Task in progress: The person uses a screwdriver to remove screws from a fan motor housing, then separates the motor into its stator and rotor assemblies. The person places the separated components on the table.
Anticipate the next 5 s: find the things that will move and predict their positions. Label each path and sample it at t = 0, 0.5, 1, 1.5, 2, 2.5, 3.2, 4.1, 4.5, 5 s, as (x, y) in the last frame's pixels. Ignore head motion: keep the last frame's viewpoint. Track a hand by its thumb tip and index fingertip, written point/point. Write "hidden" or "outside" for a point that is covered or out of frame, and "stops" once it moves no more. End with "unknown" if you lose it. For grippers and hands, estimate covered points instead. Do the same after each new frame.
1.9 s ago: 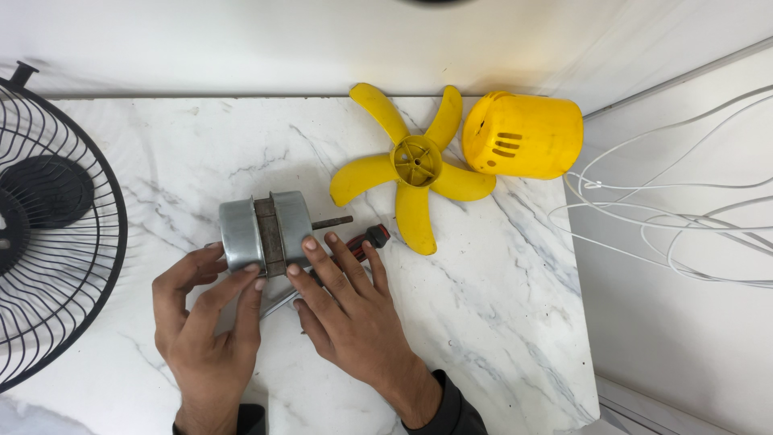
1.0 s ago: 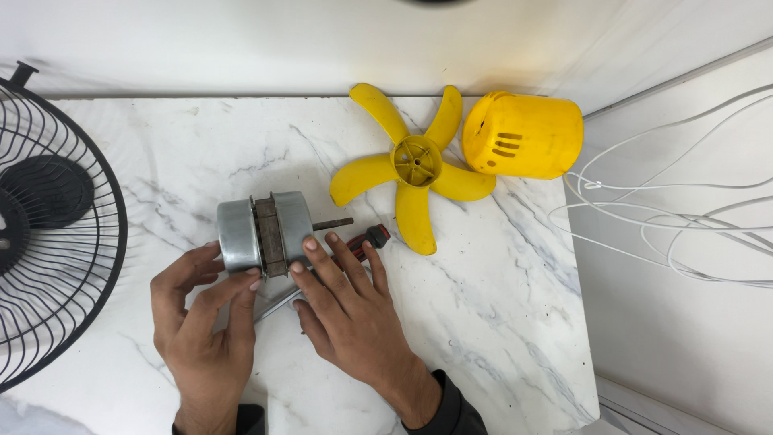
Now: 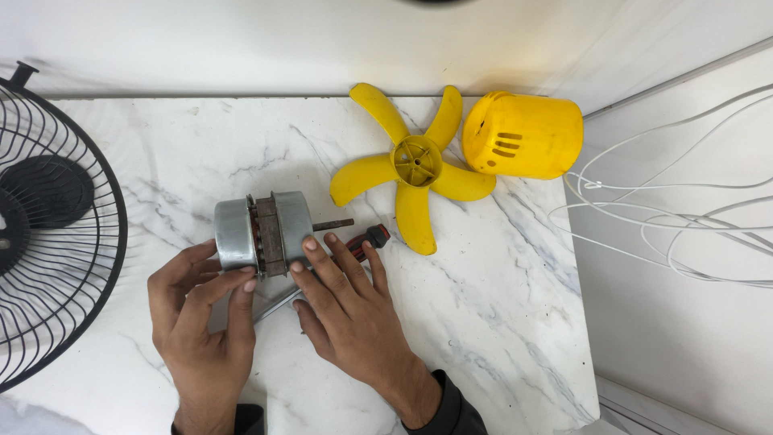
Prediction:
left hand: (252, 280)/(244, 275) (253, 281)/(246, 273) (254, 284)/(248, 276) (254, 284)/(248, 275) (256, 282)/(246, 275) (255, 281)/(245, 274) (256, 284)/(246, 277) (269, 289)/(248, 275) stops

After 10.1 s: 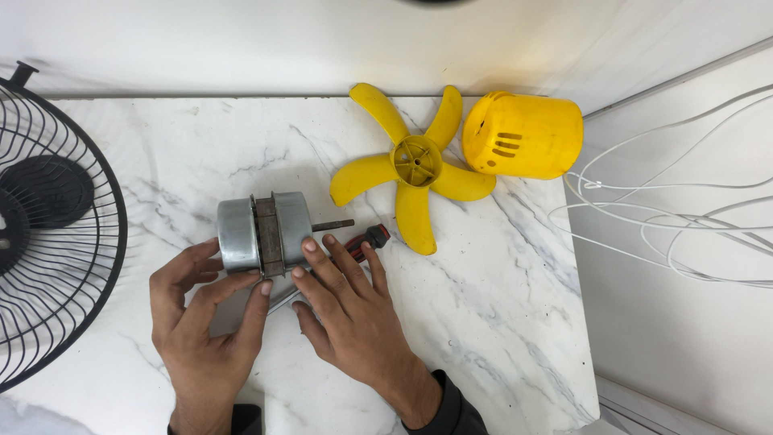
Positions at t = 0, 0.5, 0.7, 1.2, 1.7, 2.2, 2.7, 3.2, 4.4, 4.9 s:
silver motor end cap with rotor and shaft: (238, 234) (235, 235) (232, 235) (224, 235) (217, 236) stops
silver motor housing with copper-wound stator: (284, 232) (284, 232) (283, 232) (276, 235) (270, 236) stops
left hand: (269, 286)/(252, 273) (267, 285)/(247, 274) (262, 285)/(241, 274) (252, 281)/(223, 272) (244, 279)/(211, 264) (244, 282)/(216, 268) (246, 286)/(244, 269) (256, 286)/(244, 269) (263, 287)/(203, 244) (260, 285)/(192, 230)
right hand: (298, 312)/(295, 270) (298, 311)/(280, 275) (298, 312)/(277, 277) (295, 314)/(274, 283) (295, 314)/(272, 284) (294, 316)/(275, 283) (296, 314)/(288, 289) (296, 319)/(288, 292) (293, 317)/(273, 286) (296, 311)/(288, 272)

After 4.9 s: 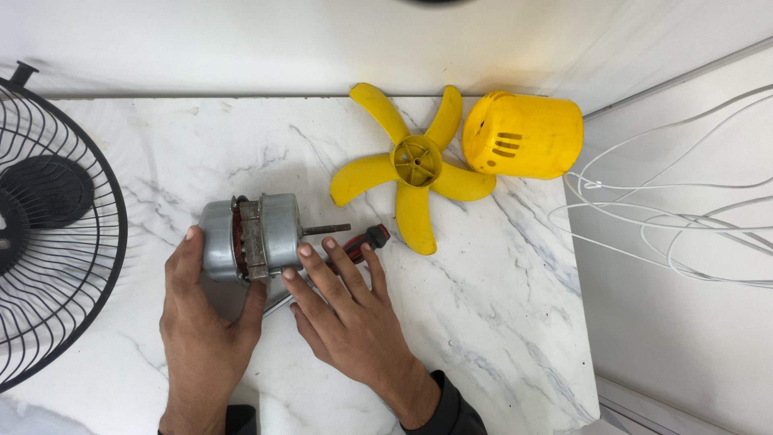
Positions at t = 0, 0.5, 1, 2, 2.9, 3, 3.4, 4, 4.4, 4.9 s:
silver motor end cap with rotor and shaft: (219, 239) (217, 241) (227, 249) (222, 244) (218, 238) (218, 238) (218, 235) (220, 237) (205, 232) (197, 231)
left hand: (260, 285)/(191, 230) (260, 287)/(192, 233) (272, 292)/(201, 238) (269, 289)/(194, 235) (258, 285)/(186, 234) (257, 286)/(185, 235) (252, 284)/(197, 240) (291, 281)/(251, 244) (286, 277)/(222, 233) (280, 283)/(215, 239)
right hand: (296, 310)/(288, 271) (294, 313)/(284, 278) (289, 322)/(276, 292) (292, 316)/(273, 284) (296, 315)/(277, 282) (295, 316)/(276, 281) (293, 317)/(274, 283) (310, 302)/(305, 272) (318, 293)/(328, 256) (318, 288)/(323, 254)

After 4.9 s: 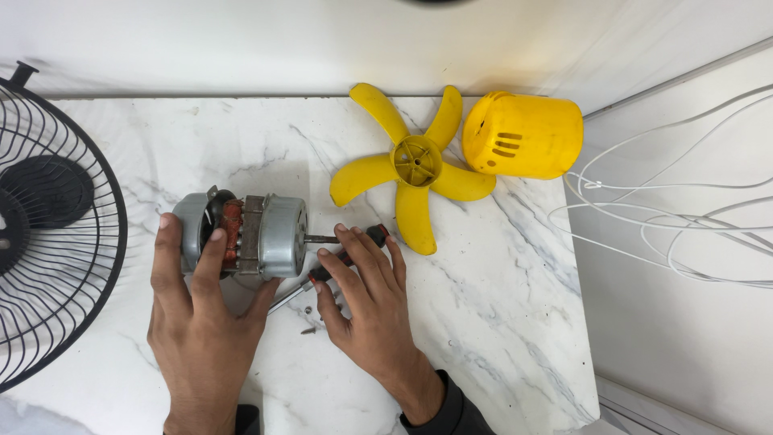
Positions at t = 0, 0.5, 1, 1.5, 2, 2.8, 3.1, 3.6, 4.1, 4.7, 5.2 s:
silver motor end cap with rotor and shaft: (197, 231) (187, 227) (179, 224) (201, 225) (217, 218) (218, 217) (218, 217) (212, 218) (208, 219) (209, 218) (215, 210)
silver motor housing with copper-wound stator: (266, 236) (261, 239) (259, 241) (282, 247) (291, 245) (291, 245) (292, 245) (285, 243) (279, 243) (281, 245) (291, 247)
left hand: (280, 283)/(215, 238) (284, 285)/(205, 237) (270, 285)/(194, 236) (274, 291)/(235, 236) (269, 289)/(191, 232) (239, 282)/(221, 267) (264, 289)/(248, 263) (256, 285)/(245, 265) (253, 283)/(240, 260) (286, 292)/(245, 255) (300, 297)/(255, 242)
right hand: (318, 287)/(324, 253) (319, 289)/(318, 258) (314, 290)/(313, 260) (312, 292)/(324, 252) (335, 275)/(333, 255) (338, 277)/(338, 257) (317, 294)/(330, 257) (310, 297)/(314, 258) (306, 305)/(288, 282) (306, 309)/(300, 291) (311, 302)/(322, 258)

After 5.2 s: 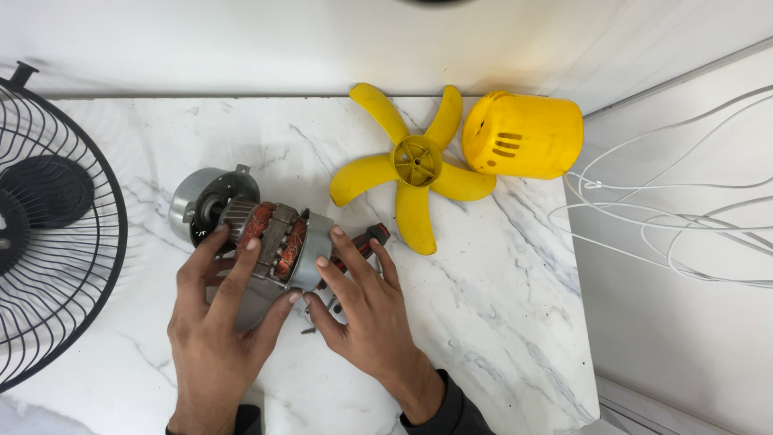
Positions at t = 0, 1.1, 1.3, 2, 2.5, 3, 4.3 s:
silver motor end cap with rotor and shaft: (214, 209) (211, 205) (218, 202) (235, 209) (225, 226) stops
silver motor housing with copper-wound stator: (290, 247) (265, 255) (259, 259) (247, 318) (301, 305) (328, 290) (343, 280)
left hand: (298, 296)/(253, 242) (230, 275)/(222, 251) (209, 274)/(209, 249) (216, 291)/(239, 266) (239, 292)/(260, 267) (284, 312)/(283, 268) (292, 299)/(291, 268)
right hand: (310, 301)/(321, 257) (298, 306)/(307, 255) (297, 305)/(309, 253) (293, 390)/(316, 273) (312, 392)/(342, 259) (343, 326)/(348, 240) (361, 312)/(364, 228)

